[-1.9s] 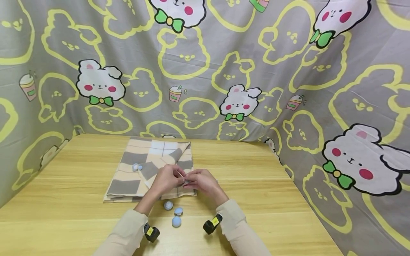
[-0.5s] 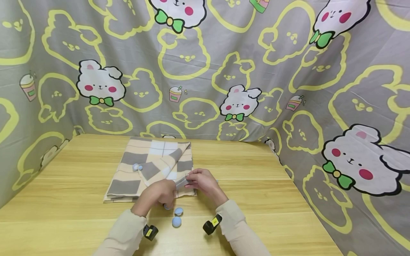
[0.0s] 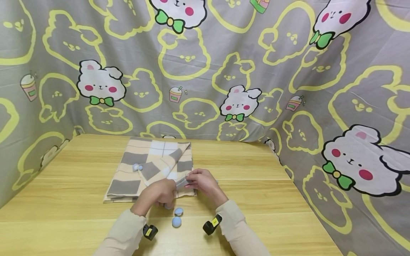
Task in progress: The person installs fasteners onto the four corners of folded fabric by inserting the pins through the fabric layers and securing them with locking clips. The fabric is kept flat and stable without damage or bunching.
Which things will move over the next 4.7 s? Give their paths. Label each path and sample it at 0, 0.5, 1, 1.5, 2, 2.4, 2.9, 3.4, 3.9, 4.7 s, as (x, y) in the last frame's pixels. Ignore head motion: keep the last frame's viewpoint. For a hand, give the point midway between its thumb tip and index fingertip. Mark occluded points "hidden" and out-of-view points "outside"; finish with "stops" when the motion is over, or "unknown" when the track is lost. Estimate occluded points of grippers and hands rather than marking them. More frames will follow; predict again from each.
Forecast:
round light blue fastener cap: (172, 190) (176, 174) (179, 173) (179, 174) (178, 172) (179, 170) (181, 170) (181, 170) (184, 170) (186, 171)
left hand: (168, 205) (178, 179) (181, 174) (180, 169) (179, 168) (179, 167) (182, 168) (182, 168) stops

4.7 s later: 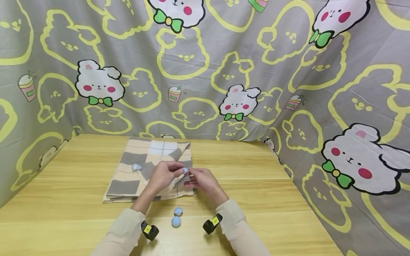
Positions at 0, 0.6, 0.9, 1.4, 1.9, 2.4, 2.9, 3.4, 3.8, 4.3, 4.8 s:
round light blue fastener cap: (185, 171) (185, 172) (185, 172) (185, 173) (185, 173) (186, 173) (186, 173) (186, 172) (186, 173) (179, 168) (153, 155)
right hand: (186, 172) (184, 172) (184, 172) (184, 173) (185, 173) (185, 173) (185, 173) (185, 173) (186, 173) (194, 167) (193, 169)

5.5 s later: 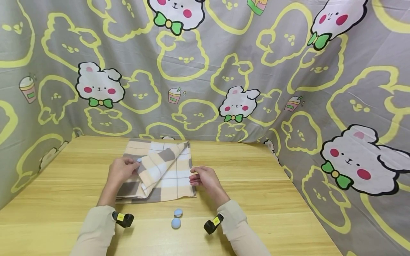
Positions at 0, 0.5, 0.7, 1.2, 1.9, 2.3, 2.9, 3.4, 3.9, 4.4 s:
left hand: (135, 166) (134, 168) (134, 167) (144, 161) (182, 185) (185, 193) (184, 186) (184, 184) stops
right hand: (192, 171) (191, 172) (190, 175) (189, 190) (190, 193) (189, 188) (187, 180) (188, 179) (193, 173) (206, 184)

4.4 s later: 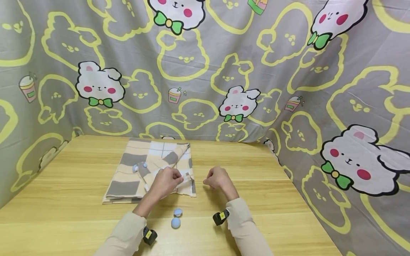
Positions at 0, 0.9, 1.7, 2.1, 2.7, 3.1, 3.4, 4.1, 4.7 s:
right hand: (206, 183) (207, 188) (195, 188) (190, 187) (188, 187) (188, 187) (188, 187) (186, 181) (187, 183)

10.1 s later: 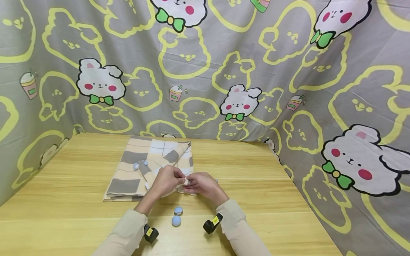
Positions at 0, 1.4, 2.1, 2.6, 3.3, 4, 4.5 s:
round light blue fastener cap: (178, 210) (178, 210) (178, 210) (178, 210) (178, 210) (177, 211) (179, 194)
left hand: (185, 181) (186, 182) (185, 180) (186, 180) (183, 200) (180, 211) (184, 181)

